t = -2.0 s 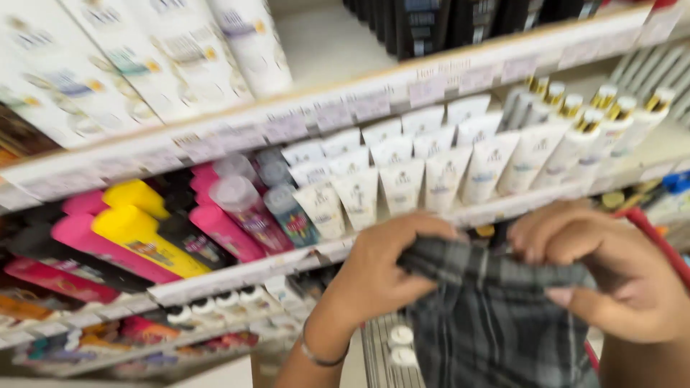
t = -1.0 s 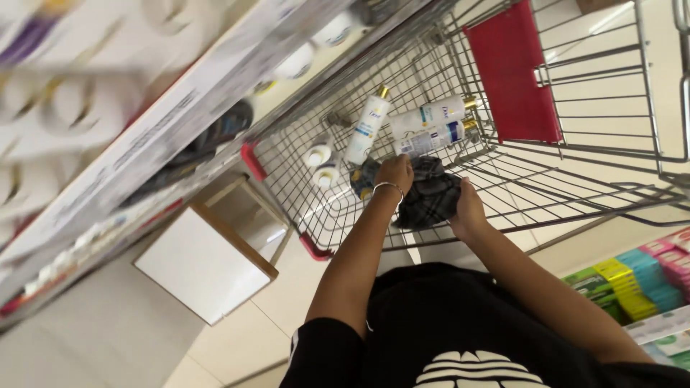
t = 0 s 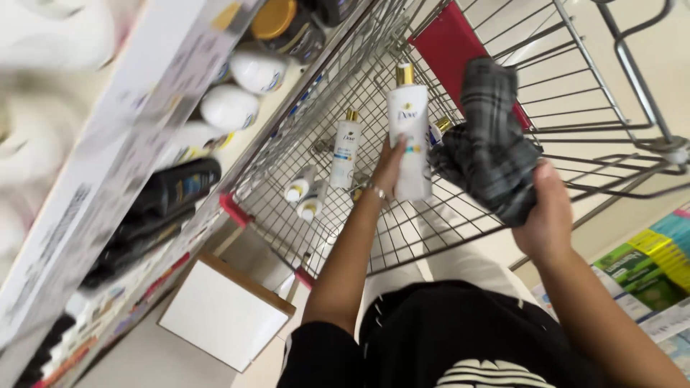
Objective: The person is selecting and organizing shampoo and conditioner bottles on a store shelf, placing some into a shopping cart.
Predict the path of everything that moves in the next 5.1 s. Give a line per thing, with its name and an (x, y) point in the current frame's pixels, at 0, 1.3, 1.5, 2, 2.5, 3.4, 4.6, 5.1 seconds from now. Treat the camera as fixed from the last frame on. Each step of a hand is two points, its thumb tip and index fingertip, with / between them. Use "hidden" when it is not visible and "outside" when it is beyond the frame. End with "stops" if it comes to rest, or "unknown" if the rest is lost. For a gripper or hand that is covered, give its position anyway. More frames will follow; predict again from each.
dark plaid cloth: (491, 145) (308, 236) (329, 237) (306, 258) (314, 277) (288, 271) (377, 286) (402, 277)
white Dove dryness care bottle: (410, 138) (365, 288) (362, 274) (276, 241) (286, 259) (327, 287) (286, 261) (293, 295)
left hand: (408, 141)/(412, 135) (321, 261)/(382, 250) (349, 266)/(351, 225) (264, 259)/(302, 222) (268, 273)/(267, 222) (283, 260)/(312, 227) (264, 265)/(244, 226) (229, 317)/(256, 238)
right hand: (553, 164)/(517, 151) (335, 174)/(330, 168) (312, 179)/(321, 179) (326, 307)/(322, 287) (322, 267)/(312, 241) (300, 246)/(278, 214) (345, 224)/(336, 235) (367, 220)/(363, 228)

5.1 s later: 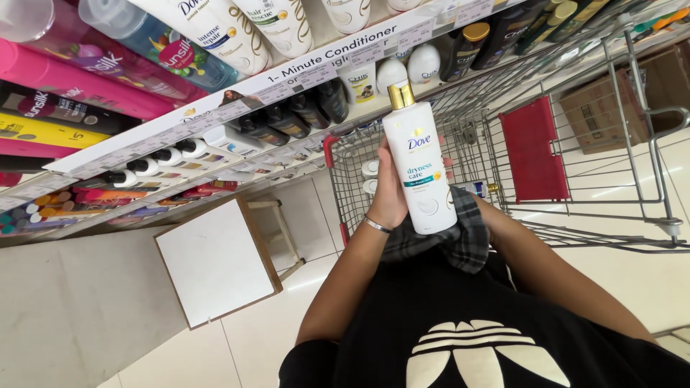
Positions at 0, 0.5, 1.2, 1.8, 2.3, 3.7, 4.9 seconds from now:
dark plaid cloth: (453, 237) (463, 234) (442, 156) (414, 167) (466, 162) (358, 153) (358, 153)
white Dove dryness care bottle: (419, 164) (439, 173) (423, 150) (443, 207) (420, 177) outside hidden
left hand: (379, 148)/(411, 122) (425, 169)/(423, 139) (407, 161)/(433, 149) (427, 173)/(458, 181) (415, 164)/(423, 158) outside (447, 115)/(442, 98)
right hand: (441, 191)/(428, 201) (440, 186)/(428, 197) (419, 177)/(424, 145) (451, 122)/(444, 120) (453, 161)/(446, 169) unknown

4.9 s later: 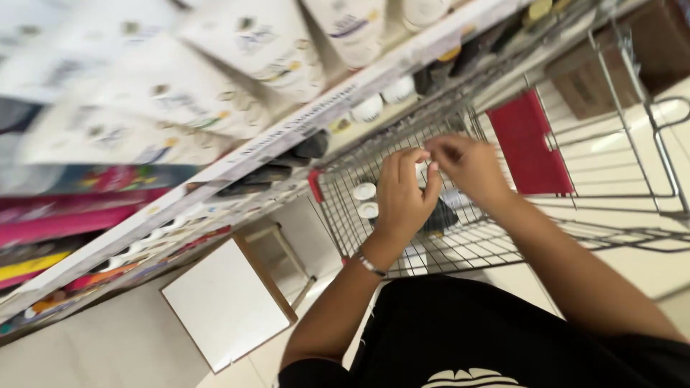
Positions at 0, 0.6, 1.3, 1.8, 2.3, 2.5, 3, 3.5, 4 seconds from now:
dark plaid cloth: (440, 216) (426, 217) (516, 177) (521, 196) (429, 232) (430, 201) (439, 175) (414, 196) (433, 187)
white Dove glycolic hydration bottle: (420, 171) (420, 171) (431, 178) (452, 181) (427, 172) (439, 240) (422, 230) (429, 239) (409, 214)
left hand: (436, 166)/(426, 152) (414, 190)/(399, 166) (439, 195)/(416, 173) (461, 174)/(457, 169) (420, 251)/(404, 204) (412, 201)/(442, 187) (390, 203)/(448, 218) (410, 202)/(410, 175) (389, 204)/(394, 177)
right hand: (432, 153)/(430, 140) (431, 193)/(423, 197) (579, 167)/(562, 160) (582, 201)/(558, 194) (424, 251)/(414, 214) (435, 171)/(447, 127) (422, 129)/(407, 119) (413, 175)/(424, 126) (413, 187)/(405, 157)

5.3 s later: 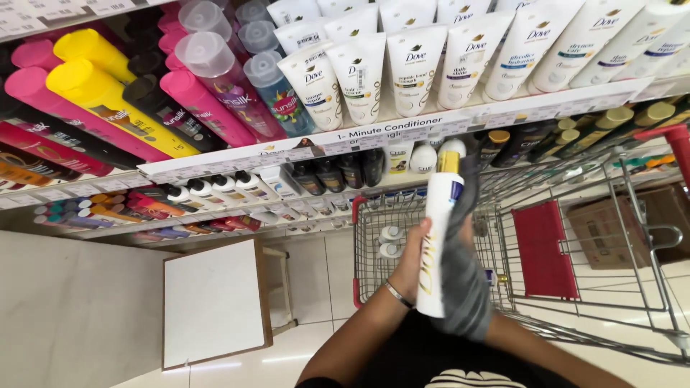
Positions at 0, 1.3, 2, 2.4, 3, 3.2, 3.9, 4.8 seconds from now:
dark plaid cloth: (464, 275) (464, 275) (452, 266) (425, 251) stops
white Dove glycolic hydration bottle: (437, 239) (436, 233) (430, 207) (409, 106) outside outside outside outside
left hand: (427, 220)/(461, 224) (461, 254)/(434, 219) (415, 199)/(422, 191) (395, 130)/(388, 98) outside outside outside outside
right hand: (430, 258)/(437, 224) (449, 240)/(435, 242) (459, 237)/(456, 229) (406, 180)/(429, 132) outside outside outside outside

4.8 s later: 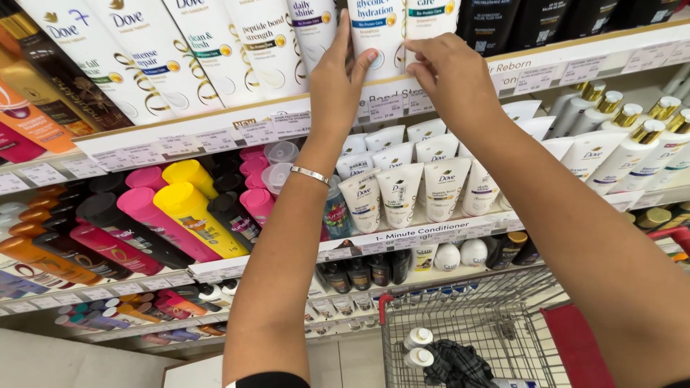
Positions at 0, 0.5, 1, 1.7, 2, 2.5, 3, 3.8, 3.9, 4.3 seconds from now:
dark plaid cloth: (458, 364) (458, 364) (462, 378) outside outside outside outside (478, 336) (468, 338) (488, 371)
white Dove dryness care bottle: (513, 384) (513, 384) (513, 384) (513, 384) (513, 384) outside (526, 380) outside outside (467, 379)
left hand: (376, 54)/(344, 7) (462, 304)/(446, 284) outside (488, 380)/(484, 362) outside outside (504, 345)/(541, 373) (477, 365)/outside (487, 375)/(486, 372) (440, 347)/(471, 350)
right hand: (411, 68)/(409, 44) (455, 285)/(452, 274) outside outside outside outside outside (498, 341)/(492, 328) (495, 337)/(489, 330) outside/(471, 382)

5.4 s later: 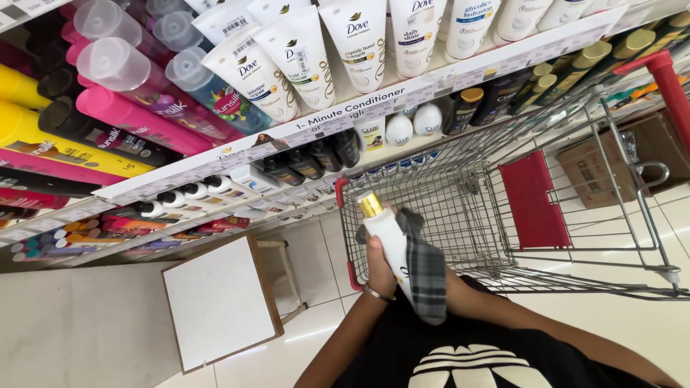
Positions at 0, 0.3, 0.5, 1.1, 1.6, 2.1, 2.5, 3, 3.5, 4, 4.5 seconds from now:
dark plaid cloth: (425, 269) (442, 244) (456, 238) (452, 191) (424, 205) (442, 191) (459, 217) (428, 238) (379, 246) (453, 245) (440, 243)
white Dove dryness care bottle: (395, 248) (398, 239) (407, 225) (449, 259) (439, 267) (433, 263) (420, 241) (410, 216) (457, 246) (421, 225) (421, 227)
left hand: (371, 236)/(382, 206) (395, 234)/(373, 211) (418, 223)/(388, 201) (434, 229)/(427, 200) (426, 222)/(465, 244) (421, 222)/(447, 235) (398, 208)/(432, 218) (387, 206)/(423, 202) (462, 274)/(436, 218) (410, 216)/(420, 199) (400, 204)/(393, 184)
right hand: (416, 278)/(410, 268) (427, 249)/(413, 253) (446, 235)/(436, 229) (439, 210)/(447, 188) (460, 173)/(452, 174) (444, 184)/(442, 182) (482, 232)/(476, 222) (412, 244)/(411, 220) (438, 259)/(431, 243) (447, 219)/(425, 216) (440, 248)/(433, 236)

